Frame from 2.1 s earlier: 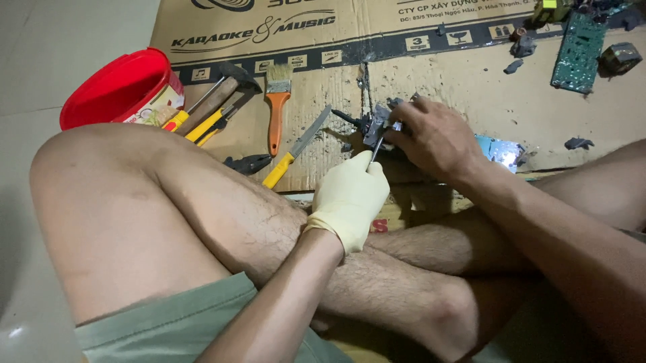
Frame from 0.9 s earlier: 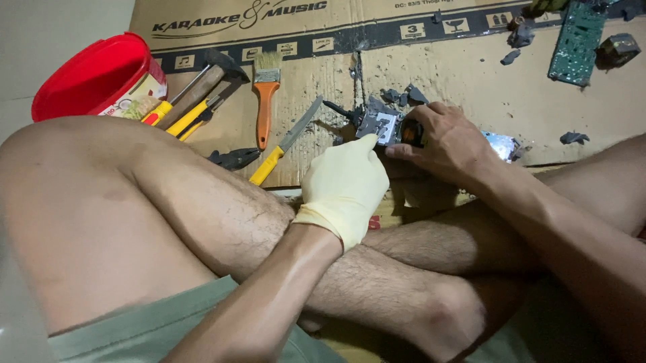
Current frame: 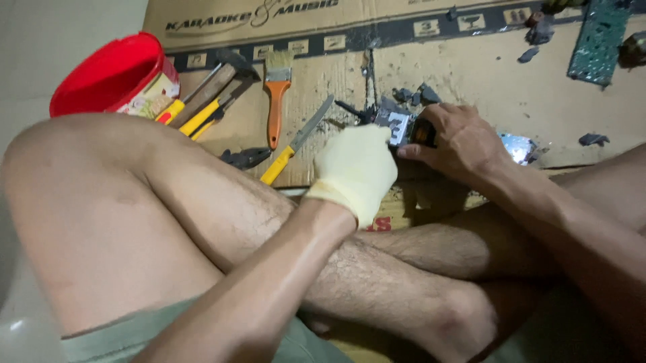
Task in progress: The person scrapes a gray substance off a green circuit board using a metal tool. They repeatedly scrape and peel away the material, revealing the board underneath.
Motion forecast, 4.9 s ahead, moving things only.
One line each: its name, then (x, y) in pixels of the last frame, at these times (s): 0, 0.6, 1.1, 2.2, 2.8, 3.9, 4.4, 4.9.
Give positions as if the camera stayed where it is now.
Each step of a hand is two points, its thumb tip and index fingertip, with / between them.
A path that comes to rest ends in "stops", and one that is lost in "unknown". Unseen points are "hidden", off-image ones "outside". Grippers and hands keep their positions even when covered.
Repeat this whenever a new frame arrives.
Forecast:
thin metal scraping tool: hidden hidden hidden (361, 145) (376, 132) (388, 132) (388, 129) (389, 125)
left hand: (377, 155)/(388, 143) (373, 141)/(385, 139) (371, 142)/(388, 130) (356, 151)/(364, 147) (374, 129)/(377, 133) (426, 159)/(417, 169) (369, 107)/(369, 126) (437, 153)/(438, 173)
right hand: (397, 151)/(425, 127) (400, 147)/(426, 122) (399, 149)/(427, 120) (389, 148)/(413, 118) (397, 141)/(421, 111) (408, 142)/(424, 107) (398, 138)/(424, 104) (415, 142)/(425, 104)

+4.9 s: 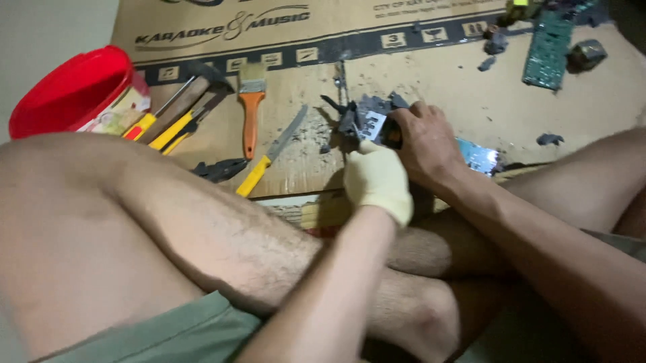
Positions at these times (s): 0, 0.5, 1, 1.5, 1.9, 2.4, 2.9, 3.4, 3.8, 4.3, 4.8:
long green circuit board with orange coil and black cable: (424, 142) (423, 147) (421, 148) (413, 153) (421, 150) (423, 154) (421, 147) (417, 150) (401, 165) (397, 156) (409, 151)
thin metal scraping tool: (359, 137) (332, 134) (312, 123) (345, 142) hidden hidden hidden hidden (343, 131) (340, 133) (333, 126)
rounded gray putty chunk: hidden hidden hidden hidden hidden hidden hidden hidden (368, 113) (419, 82) (514, 97)
left hand: (404, 162)/(406, 180) (327, 143)/(345, 168) (314, 136)/(336, 152) (333, 151)/(346, 140) (353, 157)/(364, 146) (369, 154)/(377, 143) (332, 83)/(341, 75) (358, 147)/(363, 127) (340, 140)/(346, 137) (347, 148)/(352, 160) (324, 136)/(333, 132)
right hand: (384, 152)/(391, 117) (340, 144)/(366, 119) (343, 147)/(351, 135) (382, 137)/(409, 102) (373, 156)/(394, 129) (388, 142)/(401, 132) (367, 147)/(393, 130) (393, 140)/(399, 130) (348, 129)/(362, 98) (425, 72)/(401, 85) (378, 145)/(393, 115)

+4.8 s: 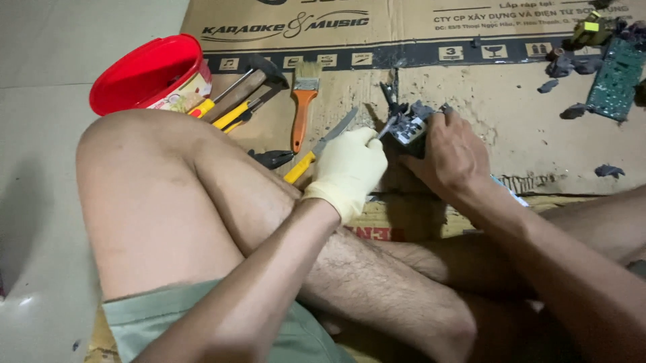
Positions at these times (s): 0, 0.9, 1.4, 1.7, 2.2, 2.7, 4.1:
long green circuit board with orange coil and black cable: (454, 164) (464, 165) (465, 171) (472, 176) (480, 176) (476, 172) (468, 173)
left hand: (375, 140)/(381, 137) (394, 126)/(395, 136) (422, 173)/(419, 179) (435, 215)/(430, 218) (402, 158)/(396, 164) (395, 154)/(389, 159) (393, 163)/(390, 173)
right hand: (421, 155)/(440, 126) (409, 187)/(424, 152) (423, 191)/(426, 157) (423, 194)/(435, 160) (422, 195)/(438, 160) (415, 194)/(433, 158) (418, 186)/(435, 153)

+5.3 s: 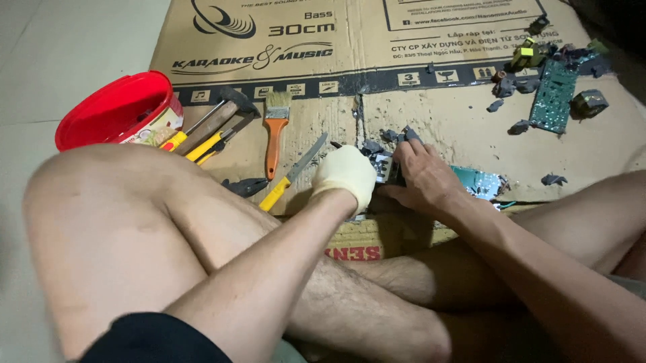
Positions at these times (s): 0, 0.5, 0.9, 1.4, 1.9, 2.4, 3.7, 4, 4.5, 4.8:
long green circuit board with orange coil and black cable: (432, 176) (437, 184) (432, 189) (432, 179) (427, 184) (434, 182) (412, 144) (416, 140) (414, 137) (404, 143)
thin metal scraping tool: hidden hidden (356, 185) (356, 181) (358, 182) (356, 181) (381, 178) (385, 170) (383, 169) (370, 184)
large angular gray putty chunk: hidden hidden (376, 153) (372, 154) (426, 144) (494, 131) stops
left hand: (365, 176)/(361, 187) (356, 172)/(353, 179) (353, 191)/(339, 209) (351, 187)/(335, 202) (350, 188)/(335, 208) (355, 186)/(346, 194) (374, 178)/(379, 190) (374, 183)/(374, 191) (360, 199)/(355, 200) (360, 186)/(355, 198)
right hand: (385, 193)/(399, 164) (376, 162)/(394, 149) (370, 163)/(370, 149) (372, 154)/(377, 149) (440, 116)/(426, 122) (396, 205)/(402, 164) (402, 168)/(432, 155) (405, 166)/(434, 151) (402, 159)/(433, 153) (402, 167)/(427, 156)

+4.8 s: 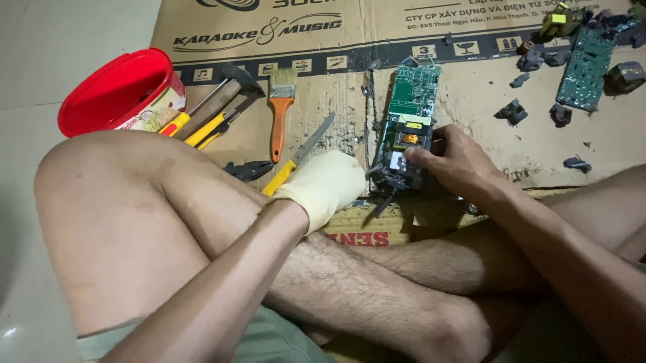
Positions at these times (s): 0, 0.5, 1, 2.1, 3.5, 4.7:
thin metal scraping tool: (371, 170) hidden hidden (385, 170) hidden (368, 145)
left hand: (360, 173)/(356, 185) (360, 167)/(355, 179) (429, 183)/(417, 189) (375, 180)/(382, 185) (425, 192)/(420, 189) (361, 172)/(361, 166)
right hand: (406, 152)/(435, 139) (397, 158)/(434, 140) (399, 160)/(432, 138) (400, 157)/(435, 137) (410, 162)/(432, 139) (403, 148)/(443, 107)

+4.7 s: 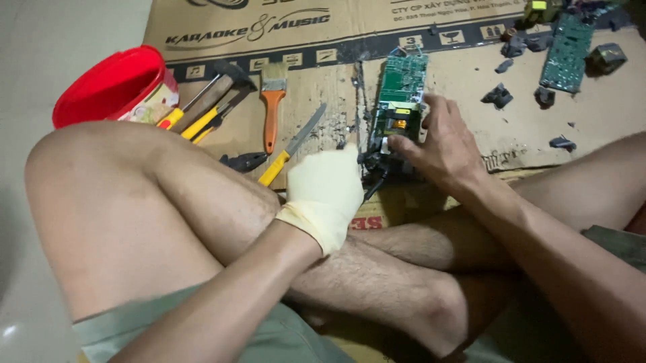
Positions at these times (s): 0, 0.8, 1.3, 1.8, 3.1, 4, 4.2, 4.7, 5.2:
long green circuit board with orange coil and black cable: (400, 113) (391, 112) (395, 114) (396, 115) (359, 132) stops
small gray putty chunk: hidden (369, 158) (378, 86) (389, 0) stops
left hand: (347, 163)/(348, 158) (343, 145)/(352, 163) (347, 150)/(353, 159) (355, 152)/(360, 167) (353, 155)/(356, 159) (406, 171)/(400, 175) (422, 165)/(415, 169) (383, 146)/(379, 149) (388, 171)/(387, 176)
right hand: (388, 140)/(426, 99) (358, 163)/(365, 150) (404, 135)/(424, 119) (403, 137)/(414, 149) (400, 157)/(405, 122) (402, 163)/(413, 128) (411, 162)/(411, 137) (397, 166)/(418, 140) (396, 172)/(420, 139)

